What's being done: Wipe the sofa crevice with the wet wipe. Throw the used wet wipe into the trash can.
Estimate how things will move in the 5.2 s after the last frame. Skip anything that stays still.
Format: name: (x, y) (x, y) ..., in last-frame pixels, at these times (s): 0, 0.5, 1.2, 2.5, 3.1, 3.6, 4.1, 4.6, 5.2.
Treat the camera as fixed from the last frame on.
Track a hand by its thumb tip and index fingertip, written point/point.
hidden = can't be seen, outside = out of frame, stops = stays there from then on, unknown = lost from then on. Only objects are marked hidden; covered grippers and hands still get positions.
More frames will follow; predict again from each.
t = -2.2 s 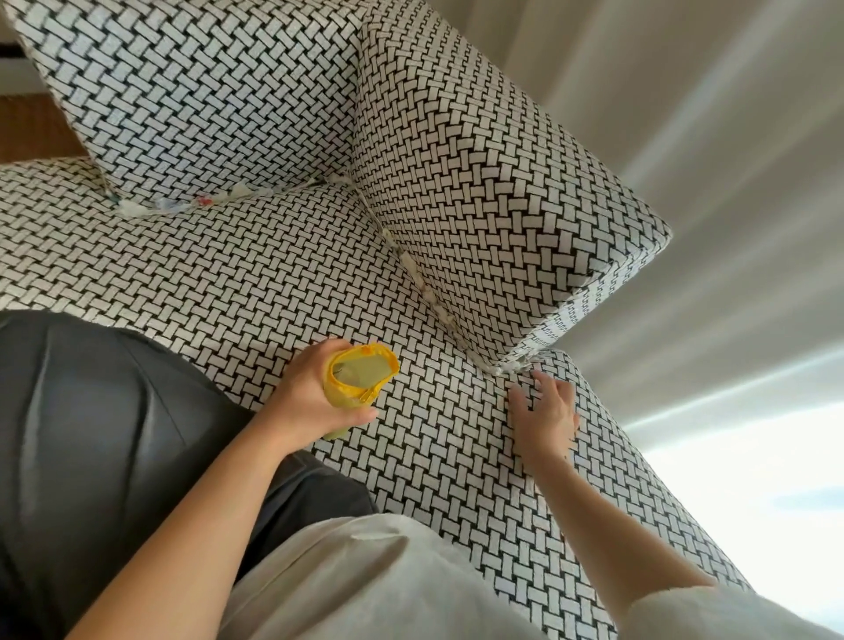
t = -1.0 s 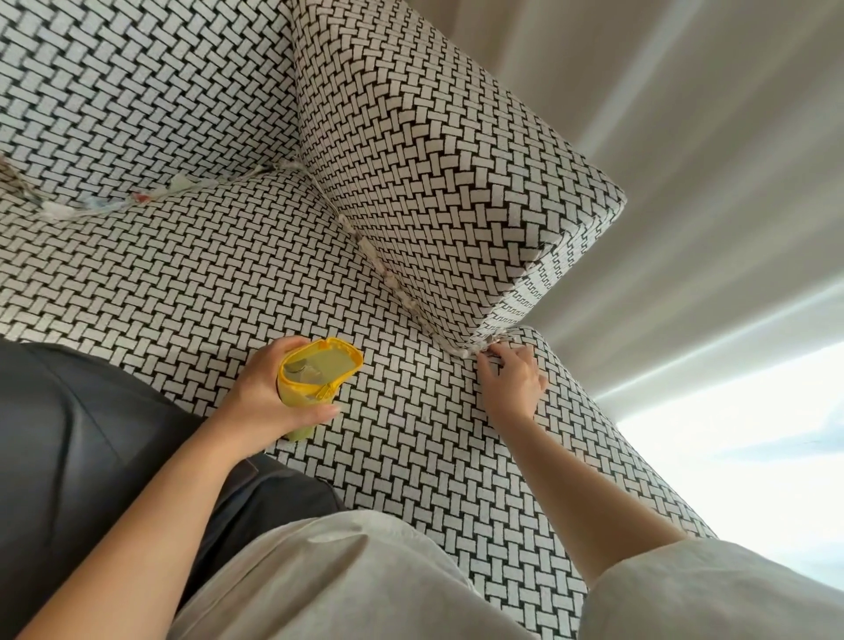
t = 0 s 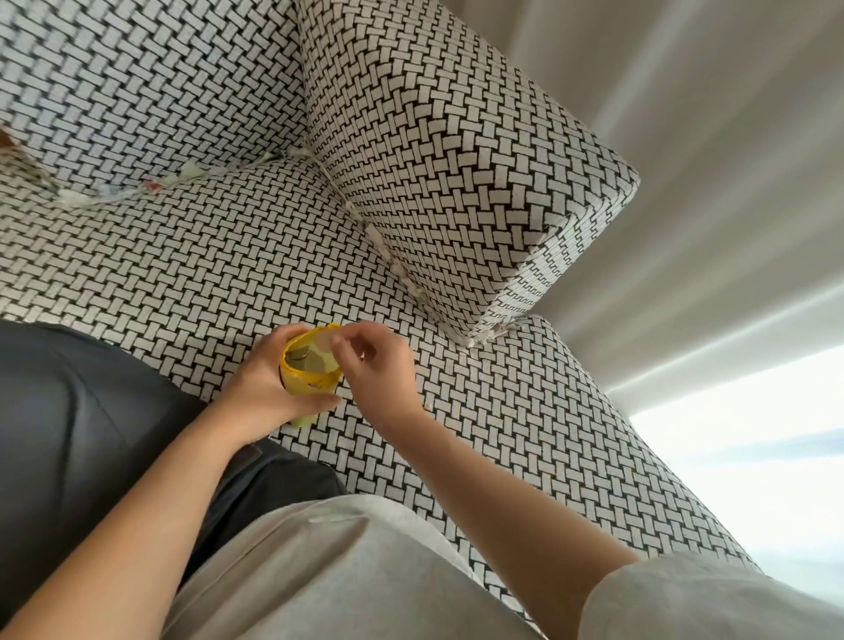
yellow zip pouch: (310, 369) (321, 366) (242, 316) (164, 324) (99, 293) outside outside outside outside
left hand: (341, 396)/(319, 329) (338, 387)/(294, 322) (173, 281)/(185, 306) (49, 262)/(49, 296) outside outside outside outside outside
right hand: (335, 339)/(328, 346) (338, 353)/(340, 339) (246, 247)/(242, 277) (88, 273)/(87, 276) (13, 213)/(28, 236) outside outside outside outside

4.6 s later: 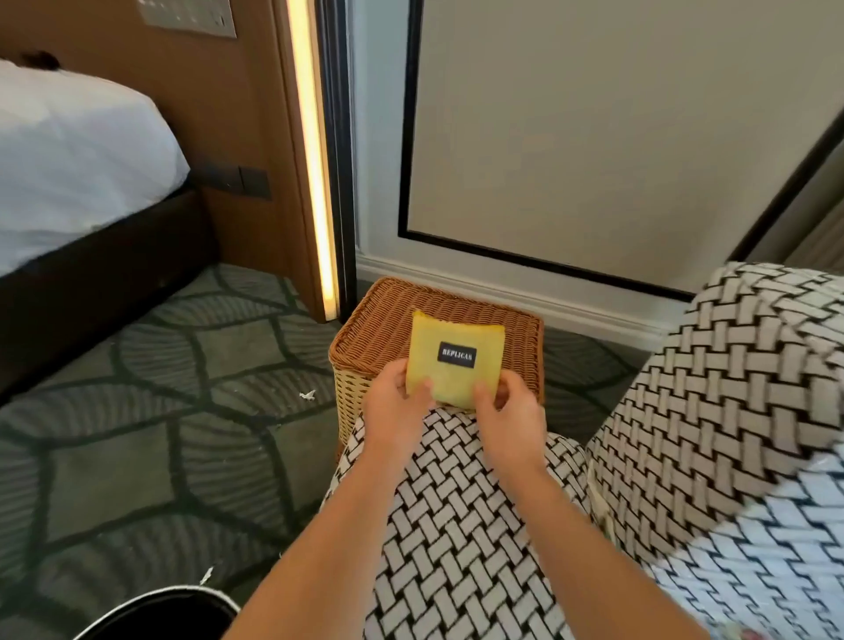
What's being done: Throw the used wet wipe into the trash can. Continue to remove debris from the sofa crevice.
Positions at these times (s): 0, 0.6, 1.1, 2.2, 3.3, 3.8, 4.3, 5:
yellow zip pouch: (455, 360) (446, 351) stops
small crumpled white paper: (652, 620) (652, 620) (652, 620) (652, 620) (652, 620) (658, 617) (674, 638) outside
crumpled red, yellow and blue wrapper: (745, 632) (745, 632) (745, 632) (745, 632) (745, 632) (725, 639) outside outside
left hand: (431, 376)/(427, 363) (441, 342)/(408, 329) (456, 398)/(464, 422) outside (701, 638)/(675, 614) (690, 624)/(615, 583) outside/(659, 622) outside
right hand: (479, 380)/(479, 376) (472, 373)/(467, 363) (481, 415)/(481, 425) outside outside/(762, 617) outside/(751, 625) outside outside/(706, 622)

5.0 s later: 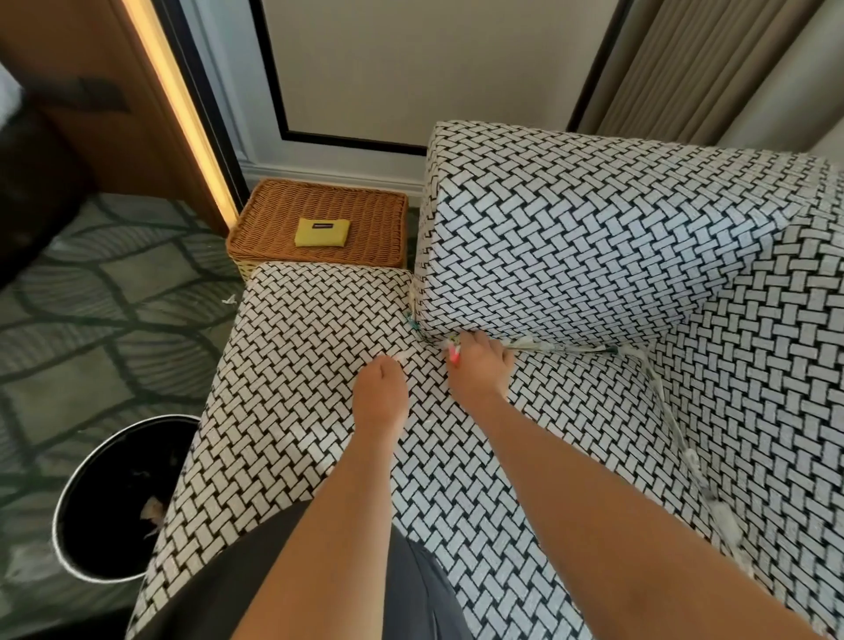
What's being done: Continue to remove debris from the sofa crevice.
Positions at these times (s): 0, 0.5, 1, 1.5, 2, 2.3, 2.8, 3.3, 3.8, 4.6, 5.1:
small crumpled white paper: (400, 359) (377, 396) (200, 458) (28, 519) hidden hidden hidden hidden hidden hidden hidden
crumpled red, yellow and blue wrapper: (452, 352) (449, 415) (211, 455) (115, 483) (131, 524) stops
left hand: (385, 363)/(399, 381) (382, 384)/(387, 413) (162, 422)/(177, 434) (48, 505)/(40, 523) (86, 482)/(101, 485) (81, 482)/(83, 498) (180, 434)/(212, 442) (393, 421)/(389, 413) (410, 376)/(397, 368) (414, 318)/(411, 305) (404, 317)/(411, 320)
right hand: (450, 350)/(461, 340) (449, 411)/(440, 402) (215, 433)/(223, 474) (117, 475)/(107, 493) (142, 451)/(160, 459) (136, 446)/(119, 454) (299, 396)/(309, 418) (480, 420)/(481, 408) (454, 361)/(476, 344) (445, 334)/(455, 356) (449, 333)/(452, 353)

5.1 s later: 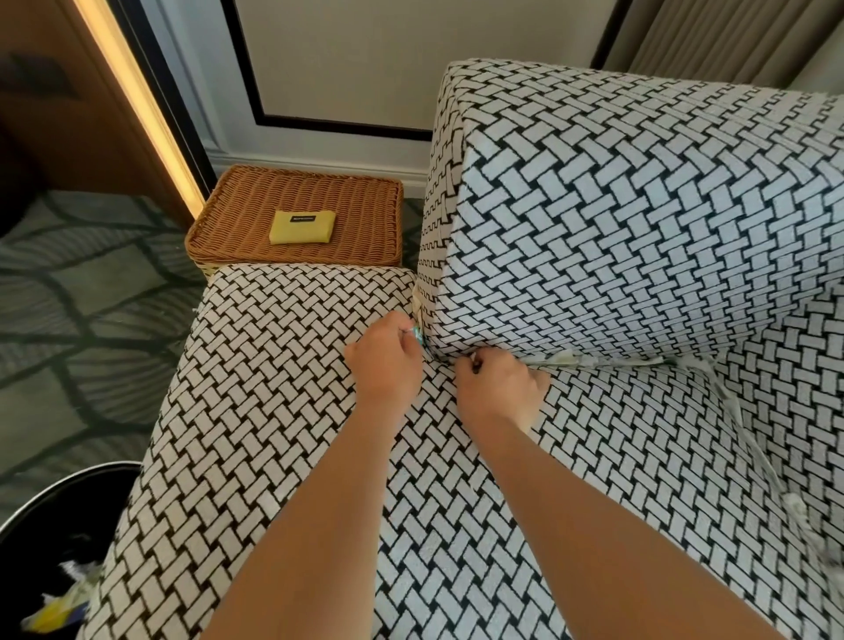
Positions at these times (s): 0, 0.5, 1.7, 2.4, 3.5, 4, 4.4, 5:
white and teal wrapper: (417, 333) (415, 334) hidden hidden (382, 422) outside outside (62, 594)
crumpled white, yellow and red wrapper: hidden hidden hidden (508, 360) (479, 460) (112, 553) (55, 546) (84, 557)
left hand: (408, 330)/(417, 334) (418, 328)/(419, 316) (403, 326)/(417, 331) (410, 322)/(417, 328) (352, 428)/(366, 430) outside outside (23, 595)/(34, 584)
right hand: (466, 349)/(471, 373) (457, 353)/(481, 369) (501, 368)/(497, 357) (488, 357)/(506, 371) (495, 450)/(480, 454) (107, 495)/(132, 508) (34, 522)/(79, 512) (81, 537)/(105, 512)

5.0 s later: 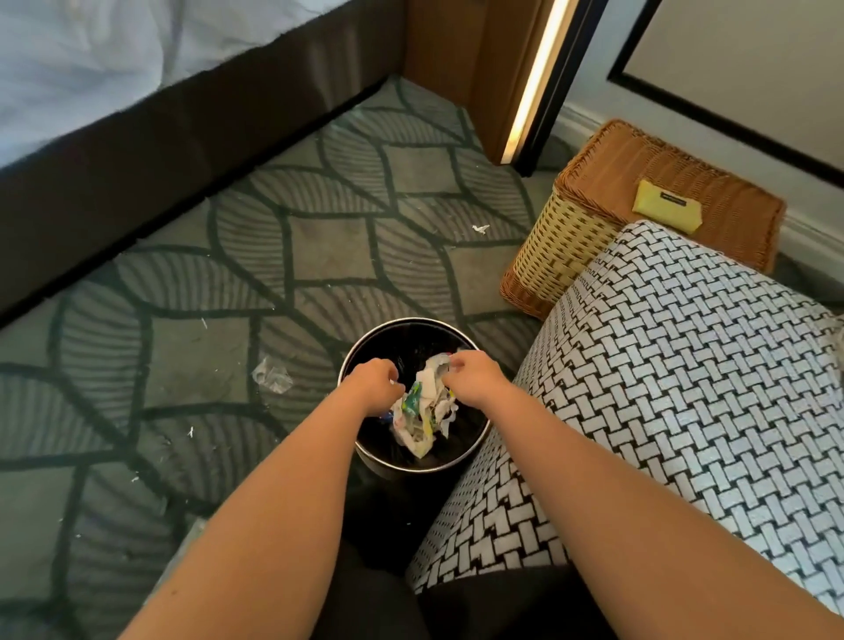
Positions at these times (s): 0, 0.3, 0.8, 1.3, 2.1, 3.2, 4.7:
white and teal wrapper: (410, 400) (423, 415) stops
crumpled white, yellow and red wrapper: (435, 385) (449, 403) stops
folded white tissue scrap: (842, 354) (842, 354) (842, 354) (842, 354) outside (833, 362) (829, 389)
left hand: (402, 386)/(396, 381) (461, 377)/(463, 371) (726, 466)/(699, 446) outside outside/(843, 335) (819, 356)/(817, 353) outside/(837, 370)
right hand: (448, 373)/(452, 362) (474, 383)/(462, 358) (745, 477)/(726, 436) outside outside outside outside

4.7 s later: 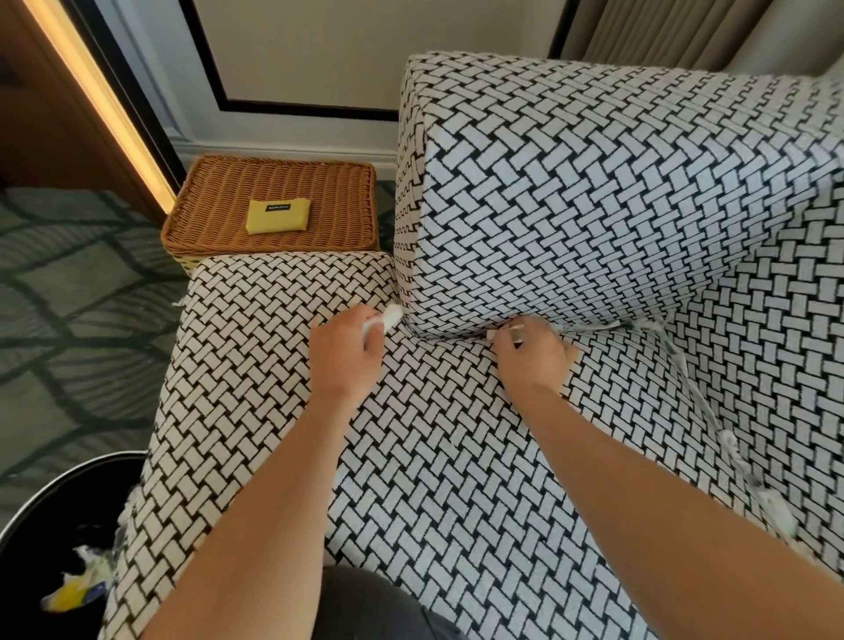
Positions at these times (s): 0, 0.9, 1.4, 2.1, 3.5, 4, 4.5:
folded white tissue scrap: (385, 321) (49, 524) outside hidden hidden hidden hidden
white paper scrap: (506, 335) (98, 505) outside hidden hidden hidden hidden
left hand: (378, 318)/(378, 305) (51, 535)/(70, 515) outside (45, 595)/(81, 573) (565, 392)/(542, 341) (566, 338)/(518, 332) (568, 332)/(517, 330)
right hand: (508, 325)/(509, 331) (87, 518)/(101, 496) outside/(24, 524) (100, 544)/(109, 521) (603, 371)/(647, 351) (607, 330)/(642, 324) (605, 329)/(626, 324)

